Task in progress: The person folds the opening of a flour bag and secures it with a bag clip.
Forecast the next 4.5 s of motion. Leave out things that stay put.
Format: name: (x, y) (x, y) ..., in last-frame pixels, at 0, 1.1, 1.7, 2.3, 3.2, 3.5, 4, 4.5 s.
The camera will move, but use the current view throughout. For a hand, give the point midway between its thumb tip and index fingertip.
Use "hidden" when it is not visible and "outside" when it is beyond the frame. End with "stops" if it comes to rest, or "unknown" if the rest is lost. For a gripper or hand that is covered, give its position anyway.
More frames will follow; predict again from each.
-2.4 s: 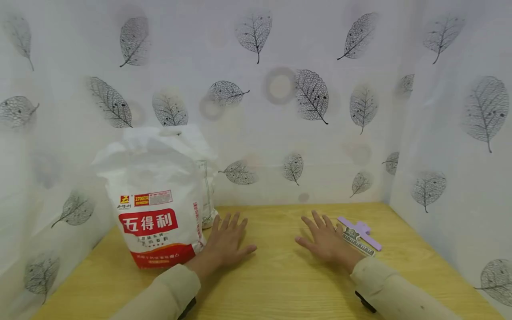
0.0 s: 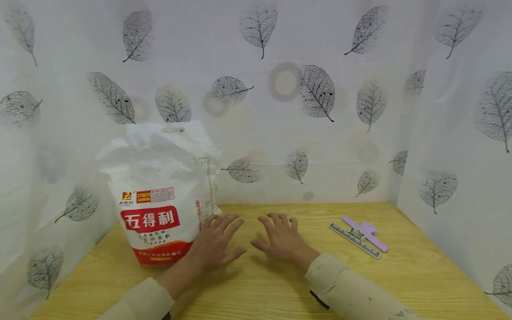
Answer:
left hand: (245, 235) (220, 237) (203, 238) (187, 236) (150, 238) (145, 239) (131, 230) (147, 236)
right hand: (255, 230) (229, 237) (215, 240) (207, 241) (212, 252) stops

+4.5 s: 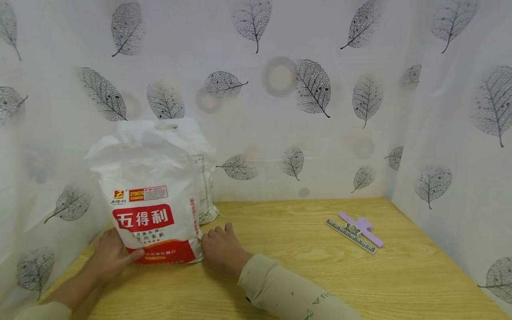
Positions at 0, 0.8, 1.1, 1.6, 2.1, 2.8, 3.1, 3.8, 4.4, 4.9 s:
white flour bag with red label: (149, 199) (153, 199) (157, 199) (163, 199) (169, 199) (178, 198) (183, 197) (194, 196) (202, 195) (208, 195)
left hand: (141, 235) (144, 236) (148, 237) (152, 238) (158, 236) (167, 235) (170, 235) (180, 233) (188, 231) (194, 231)
right hand: (208, 248) (212, 248) (217, 248) (222, 248) (228, 248) (236, 248) (241, 247) (250, 246) (255, 246) (262, 246)

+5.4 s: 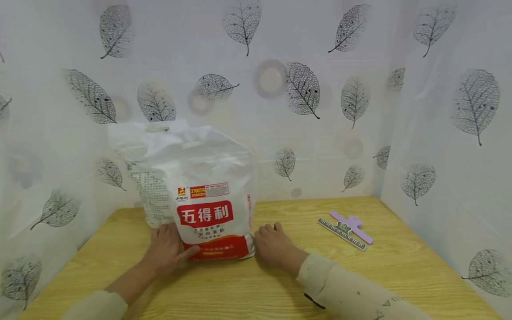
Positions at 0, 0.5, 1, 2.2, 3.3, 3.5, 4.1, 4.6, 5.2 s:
white flour bag with red label: (208, 196) (214, 195) (220, 194) (238, 193) (255, 191) stops
left hand: (194, 232) (197, 232) (202, 232) (215, 233) (230, 232) (231, 234) (229, 235) (221, 226) (222, 207)
right hand: (261, 246) (264, 245) (270, 245) (283, 242) (296, 240) (298, 239) (300, 238) (306, 218) (311, 187)

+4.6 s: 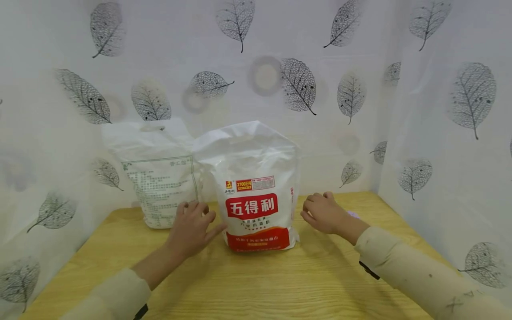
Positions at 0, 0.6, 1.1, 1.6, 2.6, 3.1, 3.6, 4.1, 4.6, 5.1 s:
left hand: (219, 225) (218, 206) (225, 155) (239, 130) (247, 150) (246, 148) (244, 151) stops
right hand: (303, 215) (308, 185) (300, 158) (286, 150) (289, 170) (290, 166) (291, 166) (318, 173) (332, 198) (338, 226)

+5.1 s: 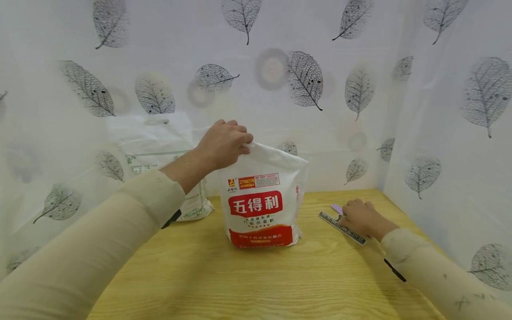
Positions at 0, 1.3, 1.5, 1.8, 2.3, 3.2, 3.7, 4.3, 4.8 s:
metal bag clip: (342, 228) (319, 141) (313, 124) (300, 125) (285, 131) (277, 152) stops
left hand: (250, 149) (250, 149) (250, 149) (250, 149) (249, 149) (247, 147) (248, 145) (233, 136) (217, 158)
right hand: (342, 224) (328, 138) (325, 123) (314, 122) (297, 128) (285, 148) (280, 145) (292, 151) (299, 174)

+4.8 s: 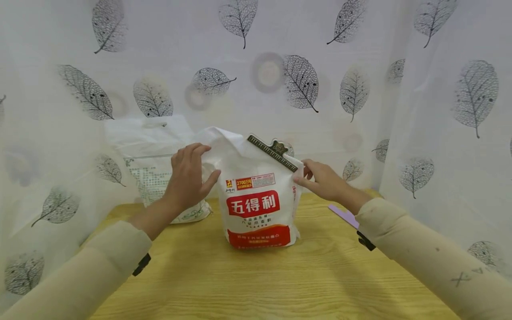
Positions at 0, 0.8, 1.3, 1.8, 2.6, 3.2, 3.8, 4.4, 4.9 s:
white flour bag with red label: (255, 190) (255, 190) (255, 190) (256, 189) (255, 185) (255, 182) (256, 180) (257, 178) (258, 175)
metal bag clip: (274, 152) (274, 152) (273, 152) (274, 151) (274, 148) (274, 146) (275, 144) stops
left hand: (215, 160) (225, 204) (238, 219) (237, 219) (237, 220) (236, 216) (239, 213) (237, 210) (238, 208)
right hand: (296, 175) (282, 214) (277, 221) (278, 220) (279, 218) (284, 215) (286, 213) (287, 211) (288, 207)

